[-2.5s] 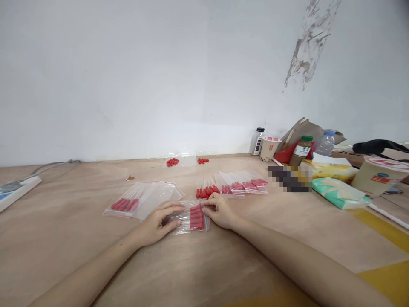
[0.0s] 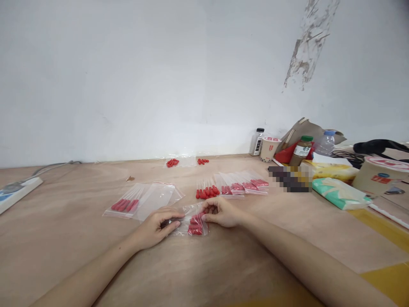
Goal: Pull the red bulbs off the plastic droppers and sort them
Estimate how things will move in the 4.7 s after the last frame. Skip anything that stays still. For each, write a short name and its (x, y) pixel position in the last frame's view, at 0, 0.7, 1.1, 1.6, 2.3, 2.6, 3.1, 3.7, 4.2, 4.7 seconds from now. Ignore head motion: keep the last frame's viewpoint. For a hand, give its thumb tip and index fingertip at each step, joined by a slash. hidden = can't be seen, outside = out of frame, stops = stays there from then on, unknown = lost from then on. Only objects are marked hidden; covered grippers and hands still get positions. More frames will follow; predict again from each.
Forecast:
bunch of red-bulb droppers: (197, 216) (210, 200) (214, 175) (190, 191) stops
bunch of red-bulb droppers: hidden (193, 228) (193, 228) (193, 228) (193, 228) (193, 228) (196, 222) (198, 219) (213, 207) (225, 172)
left hand: (179, 222)/(186, 217) (179, 222)/(186, 217) (179, 222)/(186, 217) (180, 222)/(186, 218) (180, 223)/(187, 217) (182, 231)/(187, 218) (184, 223)/(188, 217) (185, 229)/(192, 213) stops
right hand: (201, 220)/(200, 217) (218, 201)/(215, 195) (218, 169)/(217, 168) (192, 193)/(189, 195) (212, 204)/(208, 204) (205, 226)/(202, 218) (202, 234)/(195, 220) (207, 225)/(201, 218) (220, 213)/(218, 204) (228, 175)/(230, 170)

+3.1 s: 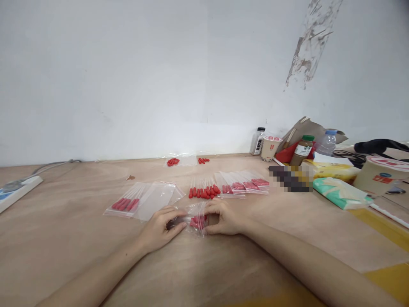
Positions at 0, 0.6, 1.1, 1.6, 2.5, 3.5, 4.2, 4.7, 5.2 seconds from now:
clear zip bag: (190, 220) (193, 219) (194, 220) (195, 220) (195, 221) (190, 225) (150, 205) (148, 208) (148, 208)
clear zip bag: (128, 200) (128, 200) (128, 200) (128, 200) (128, 200) (128, 200) (127, 202) (127, 202) (128, 180)
bunch of red-bulb droppers: (196, 222) (199, 218) (214, 207) (226, 172) (198, 190) (196, 191) (196, 191) (196, 191) hidden
left hand: (185, 222)/(189, 216) (185, 228)/(193, 212) (185, 230)/(193, 213) (185, 231)/(194, 215) (186, 230)/(195, 215) (182, 213)/(183, 211) (148, 192)/(147, 192) (131, 197)/(121, 193) (148, 184)/(148, 186)
right hand: (202, 233)/(196, 220) (207, 225)/(201, 217) (220, 212)/(218, 203) (229, 174)/(231, 170) (197, 194)/(193, 191) (207, 224)/(204, 213) (207, 216)/(204, 215) (207, 219)/(204, 218) (204, 215)/(203, 210)

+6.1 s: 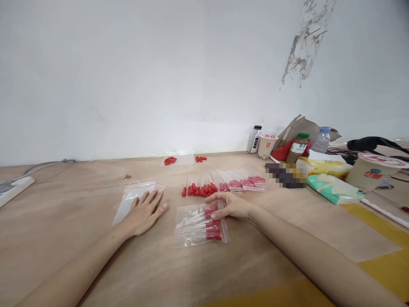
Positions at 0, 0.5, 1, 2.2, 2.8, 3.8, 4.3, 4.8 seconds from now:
clear zip bag: (201, 225) (190, 222) (182, 231) (182, 231) (182, 232) (186, 231) (186, 228) (188, 226)
left hand: (166, 205)/(162, 193) (187, 230)/(197, 213) (186, 222)/(203, 216) (192, 225)/(197, 224) (196, 225)/(198, 228) (187, 238)/(198, 215) (187, 233)/(194, 218) (187, 232)/(192, 223)
right hand: (214, 218)/(207, 203) (206, 218)/(209, 201) (194, 227)/(208, 207) (203, 232)/(202, 234) (202, 228)/(207, 232) (206, 226)/(196, 223) (202, 243)/(196, 225) (204, 233)/(205, 226)

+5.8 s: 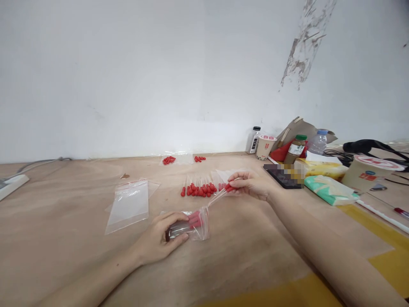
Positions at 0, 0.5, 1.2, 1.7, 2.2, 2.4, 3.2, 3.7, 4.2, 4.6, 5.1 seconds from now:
bunch of red-bulb droppers: (223, 191) (200, 183) (190, 189) (189, 188) (189, 188) (189, 188) (189, 188) (189, 188) hidden hidden hidden
bunch of red-bulb droppers: (191, 222) (190, 221) (190, 221) (190, 221) (192, 221) (194, 223) (207, 219) (211, 212) (213, 189) (177, 211) (173, 188)
left hand: (185, 233)/(190, 221) (197, 186)/(190, 190) (186, 188)/(181, 193) (183, 206)/(184, 202) (185, 238)/(195, 214) (186, 241)/(196, 215) (185, 239)/(196, 218) (185, 238)/(196, 219) (188, 214)/(194, 217) (185, 202)/(186, 207) (186, 184)/(178, 185)
right hand: (230, 185)/(230, 182) (204, 178)/(199, 176) (195, 192)/(189, 189) (209, 196)/(210, 197) (203, 225)/(203, 223) (200, 234)/(203, 221) (213, 230)/(208, 215) (217, 212)/(214, 207) (219, 192)/(215, 187) (185, 227)/(177, 226) (221, 212)/(215, 213)

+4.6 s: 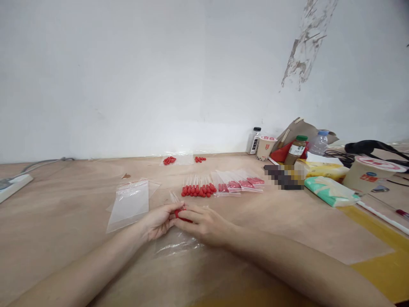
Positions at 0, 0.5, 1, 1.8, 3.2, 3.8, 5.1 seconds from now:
clear zip bag: (179, 240) (179, 240) (179, 240) (179, 240) (118, 213) (115, 216) (111, 220)
clear zip bag: (242, 181) (242, 181) (242, 181) (242, 181) (242, 181) (243, 181) (201, 219)
bunch of red-bulb droppers: (177, 211) (174, 188) stops
left hand: (185, 202)/(186, 207) (186, 184)/(179, 185) unknown
right hand: (185, 227)/(177, 225) (221, 212)/(215, 213) (219, 215)/(213, 216) (219, 216)/(214, 218) (214, 214)/(212, 212) (253, 192)/(244, 180) (216, 199)/(220, 204)

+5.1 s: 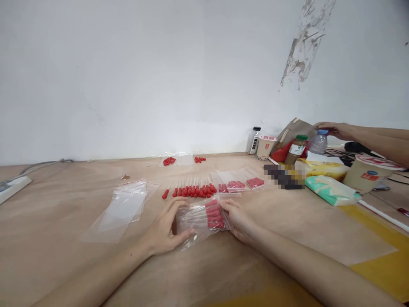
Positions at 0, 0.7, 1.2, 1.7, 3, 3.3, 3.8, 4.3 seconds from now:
clear zip bag: (201, 220) (181, 239) (177, 240) (178, 240) (188, 228) stops
bunch of red-bulb droppers: (208, 215) (188, 239) (185, 240) (185, 241) (192, 225) (195, 225) (199, 223) (199, 226)
left hand: (189, 226)/(189, 207) (193, 225)/(205, 224) (195, 225)/(196, 230) (196, 226)/(192, 236) (188, 231)/(196, 216) (188, 234)/(194, 217) (187, 234)/(194, 220) (188, 234)/(194, 221)
right hand: (216, 200)/(220, 205) (201, 224)/(205, 207) (205, 230)/(203, 232) (201, 231)/(205, 237) (199, 240)/(199, 228) (201, 238)/(199, 228) (206, 229)/(203, 227) (206, 231)/(203, 226)

